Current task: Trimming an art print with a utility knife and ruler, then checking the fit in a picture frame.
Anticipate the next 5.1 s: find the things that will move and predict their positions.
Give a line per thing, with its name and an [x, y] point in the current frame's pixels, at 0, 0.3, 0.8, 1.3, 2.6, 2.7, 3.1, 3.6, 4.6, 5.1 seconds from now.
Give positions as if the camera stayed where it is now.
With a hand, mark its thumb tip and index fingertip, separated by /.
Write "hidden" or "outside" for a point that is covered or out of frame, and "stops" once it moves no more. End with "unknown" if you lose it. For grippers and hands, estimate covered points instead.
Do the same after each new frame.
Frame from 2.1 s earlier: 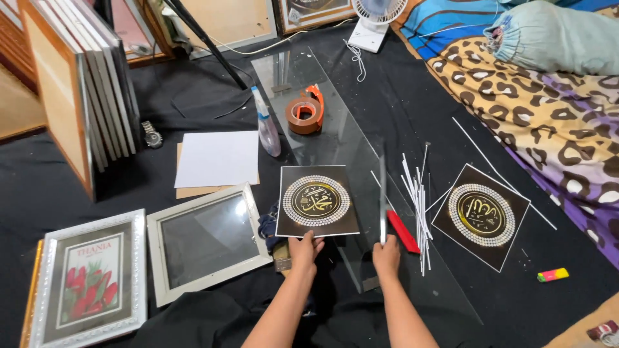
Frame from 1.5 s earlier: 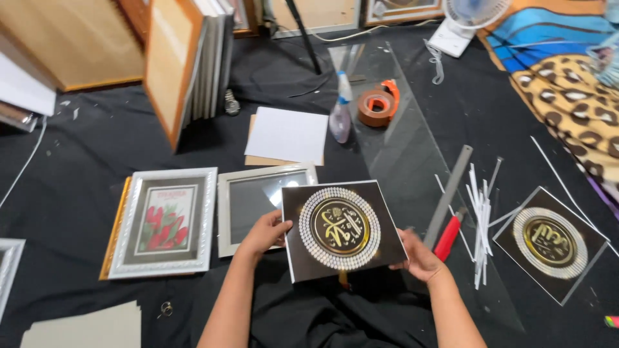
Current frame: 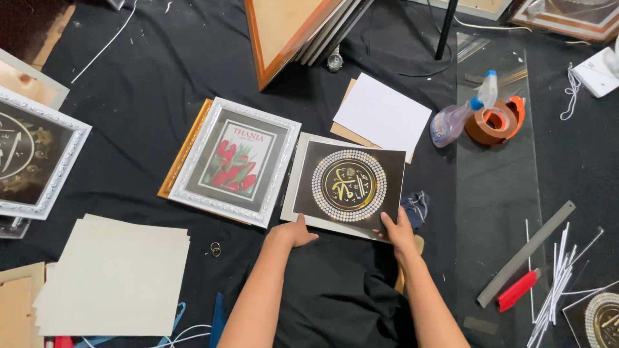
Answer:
black and gold calligraphy print: [349, 186] [350, 188] [348, 187] [347, 187] [465, 238] [465, 243] [459, 252] [464, 250] [488, 240] [488, 238]
steel ruler: [526, 253] [526, 253] [526, 253] [526, 253] [526, 253] [524, 270] [520, 268] [528, 269] [499, 248] [497, 245]
left hand: [314, 231]/[299, 215] [314, 228]/[298, 207] [315, 230]/[297, 212] [313, 229]/[297, 212] [435, 279]/[430, 260] [433, 276]/[422, 257] [428, 278]/[418, 260] [428, 274]/[418, 255] [452, 225]/[451, 212] [465, 249]/[463, 224]
right hand: [383, 213]/[387, 206] [381, 214]/[386, 208] [380, 214]/[385, 210] [379, 214]/[387, 209] [481, 332]/[473, 309] [503, 320]/[507, 311] [488, 322]/[512, 314] [518, 322]/[535, 318] [502, 305]/[516, 300] [507, 304]/[521, 296]

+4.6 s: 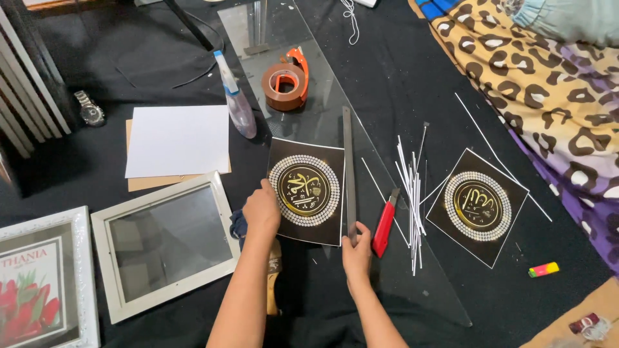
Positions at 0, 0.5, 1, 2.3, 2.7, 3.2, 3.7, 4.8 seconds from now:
black and gold calligraphy print: [306, 190] [297, 193] [294, 193] [292, 195] stops
steel ruler: [349, 176] [344, 176] [329, 184] [326, 192] stops
left hand: [268, 198]/[263, 185] [286, 214]/[271, 194] [317, 204]/[320, 169] [326, 206]/[324, 166] stops
right hand: [344, 239]/[356, 226] [342, 238]/[353, 222] [336, 245]/[346, 224] [337, 256]/[342, 231] [338, 256]/[343, 231] [338, 256]/[343, 231] [338, 260]/[345, 243] [337, 260]/[343, 245]

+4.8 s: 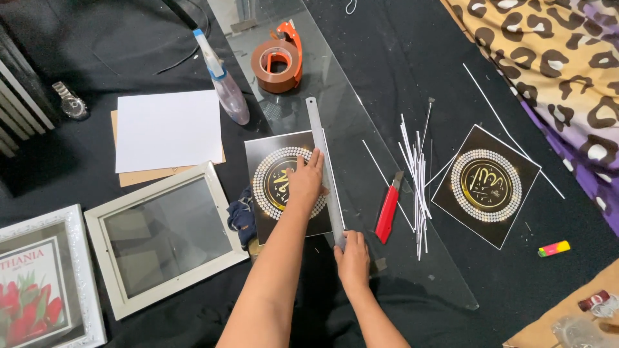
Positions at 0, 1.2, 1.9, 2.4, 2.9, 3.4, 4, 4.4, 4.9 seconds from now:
red utility knife: [388, 210] [363, 169] [329, 144] [329, 160] [335, 188] [344, 226] [352, 259] [337, 165] [327, 144]
left hand: [323, 194]/[321, 153] [326, 193]/[320, 155] [317, 169]/[323, 154] [315, 170]/[321, 156] [314, 173]/[321, 157] [324, 192]/[320, 154] [324, 191]/[320, 153] [317, 178]/[321, 155] [321, 175]/[322, 155]
right hand: [338, 250]/[344, 235] [358, 185]/[366, 173] [331, 165]/[331, 142] [333, 185]/[333, 159] [340, 214]/[341, 190] [351, 254]/[352, 229] [360, 289]/[362, 261] [340, 184]/[341, 166] [331, 161]/[332, 146]

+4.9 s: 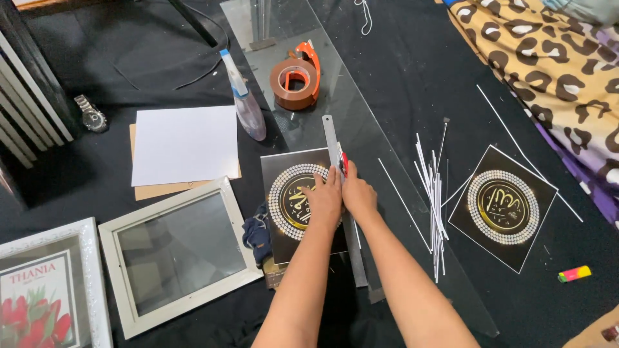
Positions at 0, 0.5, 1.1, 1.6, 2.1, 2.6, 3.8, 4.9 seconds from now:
red utility knife: [345, 163] [350, 186] [359, 224] [368, 256] [380, 270] [356, 169] [357, 214] [379, 262]
left hand: [337, 193]/[338, 173] [334, 189]/[339, 174] [342, 213]/[338, 173] [342, 210]/[338, 170] [343, 210]/[338, 170] [338, 195]/[340, 173] [342, 213]/[338, 173] [341, 209]/[338, 170]
right hand: [349, 180]/[350, 165] [354, 209]/[356, 188] [367, 250]/[365, 226] [374, 283]/[377, 261] [384, 296]/[390, 277] [358, 185]/[361, 175] [364, 238]/[364, 220] [381, 286]/[387, 269]

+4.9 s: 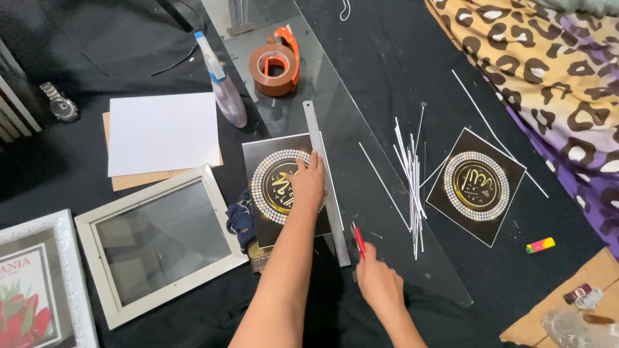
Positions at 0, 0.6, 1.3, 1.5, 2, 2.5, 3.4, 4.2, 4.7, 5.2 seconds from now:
red utility knife: [360, 243] [328, 149] [333, 180] [337, 198] [346, 229] [354, 254] [330, 146] [328, 158] [347, 185] [378, 193]
thin white paper strip: hidden hidden hidden hidden hidden hidden [334, 186] [334, 186] [338, 200] [371, 184]
left hand: [322, 194]/[318, 156] [317, 178]/[320, 159] [316, 175]/[320, 159] [317, 186]/[320, 159] [322, 193]/[319, 156] [322, 192]/[319, 157] [315, 174]/[321, 159] [318, 174]/[320, 158] [325, 196]/[318, 159] [323, 189]/[324, 165]
right hand: [362, 265]/[367, 249] [331, 163]/[334, 156] [341, 201]/[340, 188] [345, 219]/[344, 206] [350, 256]/[356, 242] [360, 280]/[365, 267] [332, 160]/[335, 158] [332, 173]/[334, 166] [338, 206]/[352, 189] [351, 224]/[364, 210]

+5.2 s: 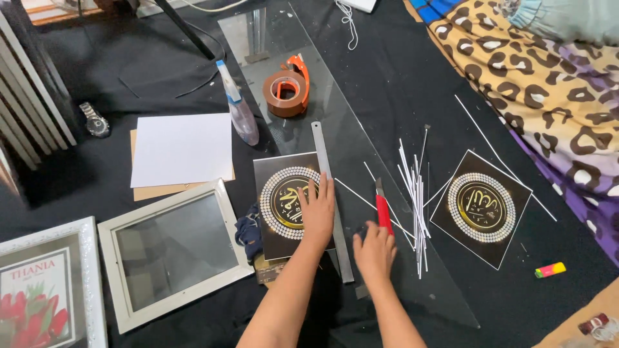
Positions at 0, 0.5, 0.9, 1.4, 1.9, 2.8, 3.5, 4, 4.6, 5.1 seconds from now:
black and gold calligraphy print: [294, 203] [304, 204] [294, 215] [287, 313] [216, 307] [172, 230] [167, 227] [165, 229] [163, 223] [168, 224]
steel ruler: [332, 202] [348, 180] [365, 184] [370, 172] stops
left hand: [328, 204]/[329, 181] [309, 250]/[305, 256] [285, 254]/[279, 247] outside/[229, 333] outside/[113, 327] [184, 297]/[166, 271] [191, 294]/[168, 268] [182, 281]/[155, 271] [208, 305]/[201, 285] [199, 308]/[193, 291]
right hand: [355, 239]/[368, 225] [365, 253]/[374, 237] [368, 262]/[374, 250] [334, 290]/[333, 284] [286, 296]/[289, 269] [219, 230]/[227, 214] [208, 227]/[220, 209] [214, 222]/[221, 209] [217, 220]/[219, 206] [229, 226]/[229, 212]

